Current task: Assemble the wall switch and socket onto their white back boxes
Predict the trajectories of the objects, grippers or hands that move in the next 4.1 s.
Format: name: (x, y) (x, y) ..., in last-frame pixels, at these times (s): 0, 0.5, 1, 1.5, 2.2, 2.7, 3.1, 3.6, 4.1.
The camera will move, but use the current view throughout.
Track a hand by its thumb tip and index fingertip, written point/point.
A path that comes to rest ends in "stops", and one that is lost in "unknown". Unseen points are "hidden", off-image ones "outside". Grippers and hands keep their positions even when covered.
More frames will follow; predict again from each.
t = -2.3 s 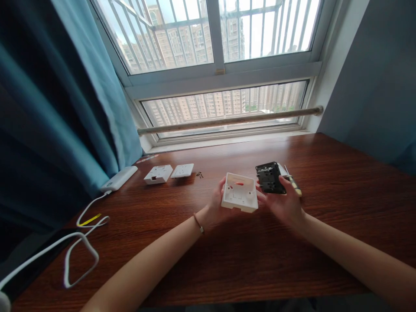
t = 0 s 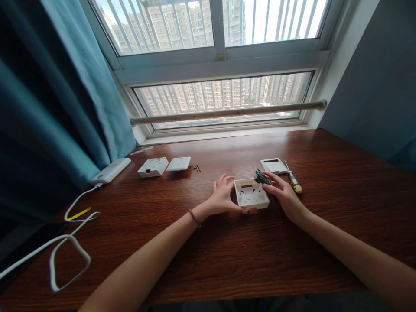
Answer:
white back box: (251, 194) (250, 199) (250, 199) (250, 199) (253, 203) stops
black switch mechanism plate: (263, 179) (254, 192) (251, 187) (248, 189) (251, 193) (251, 193) (251, 193) (251, 193) (255, 194)
left hand: (247, 217)/(242, 182) (249, 209)/(244, 176) (246, 205)/(239, 176) (246, 207)/(240, 181) (244, 212)/(243, 181) (243, 212)/(242, 181) (243, 212)/(243, 181) (244, 211)/(243, 182) (248, 215)/(245, 181)
right hand: (264, 185)/(263, 172) (256, 208)/(257, 174) (266, 206)/(265, 166) (262, 205)/(260, 170) (266, 209)/(256, 176) (266, 205)/(257, 175) (264, 205)/(256, 176) (264, 204)/(255, 176) (269, 205)/(257, 177)

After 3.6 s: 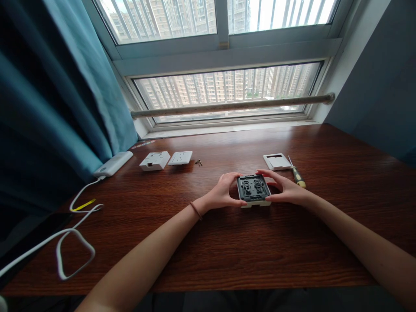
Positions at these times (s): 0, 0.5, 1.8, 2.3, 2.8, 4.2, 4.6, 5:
yellow and black screwdriver: (297, 175) (297, 175) (297, 175) (297, 175) (297, 175) (297, 175) (298, 174) (296, 153)
small metal screw: hidden hidden hidden hidden (225, 163) (244, 181) (246, 184) (246, 186)
left hand: (246, 206)/(245, 177) (250, 209)/(247, 176) (200, 165)/(197, 166) (198, 166)/(197, 167) (222, 164)/(222, 166) (244, 184)/(244, 183) (245, 186)/(246, 185) (247, 188)/(248, 187)

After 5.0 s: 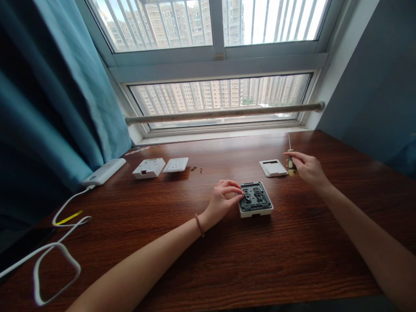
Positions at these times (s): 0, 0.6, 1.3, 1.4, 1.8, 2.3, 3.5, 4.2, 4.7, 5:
yellow and black screwdriver: (291, 161) (271, 145) (261, 155) (261, 156) (257, 159) (254, 158) (253, 162) (245, 166) (247, 164) (249, 163)
left hand: (243, 196)/(245, 195) (244, 196)/(242, 196) (244, 195)/(243, 195) (244, 196)/(243, 196) (244, 195)/(243, 196) (244, 196)/(242, 195) (252, 214)/(246, 184) stops
right hand: (292, 159)/(285, 156) (268, 142)/(263, 153) (256, 157)/(255, 166) (255, 157)/(254, 167) (248, 170)/(250, 159) (258, 164)/(256, 141) (254, 167)/(253, 147) (250, 160)/(244, 154) (248, 157)/(245, 148) (253, 157)/(247, 146)

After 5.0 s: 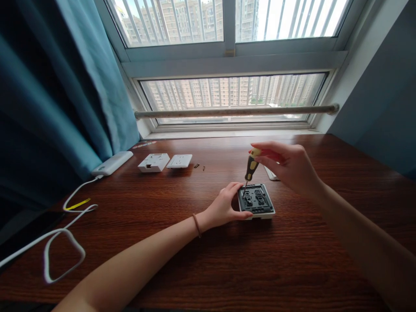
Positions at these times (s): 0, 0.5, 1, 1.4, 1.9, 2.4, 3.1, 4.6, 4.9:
right hand: (257, 159)/(251, 147) (257, 159)/(249, 148) (248, 168)/(243, 158) (255, 156)/(260, 148) (258, 157)/(259, 154) (261, 155)/(248, 145) (262, 154)/(250, 148) (262, 155)/(248, 146) (258, 159)/(251, 152)

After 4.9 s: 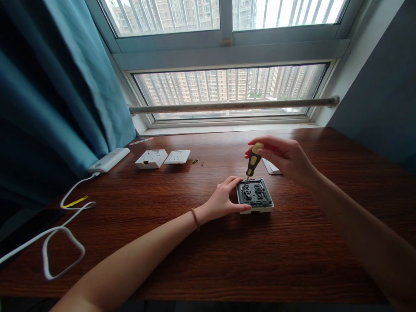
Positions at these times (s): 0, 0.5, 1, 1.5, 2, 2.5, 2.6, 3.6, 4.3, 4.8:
right hand: (256, 152)/(249, 146) (256, 152)/(243, 145) (253, 151)/(253, 140) (256, 152)/(248, 145) (246, 161)/(241, 150) (251, 160)/(253, 154) (247, 163)/(256, 157) (244, 162)/(260, 152) (248, 167)/(244, 143) (247, 159)/(256, 145)

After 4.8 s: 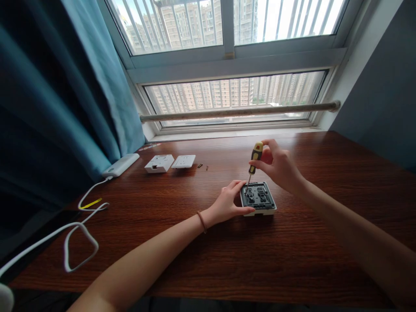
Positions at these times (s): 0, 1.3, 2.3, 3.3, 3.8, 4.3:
yellow and black screwdriver: (255, 158) (211, 163) (243, 153) (245, 159) (247, 159) (271, 160)
small metal screw: (207, 168) hidden (268, 182) (266, 190) stops
left hand: (255, 212)/(250, 183) (212, 169)/(208, 169) (254, 157)/(252, 156) (258, 167)/(257, 164) (261, 171)/(260, 166) (280, 174)/(277, 171)
right hand: (250, 163)/(258, 150) (268, 167)/(267, 174) (271, 183)/(267, 179) (266, 192)/(265, 172) (266, 192)/(265, 172) (265, 193)/(265, 182)

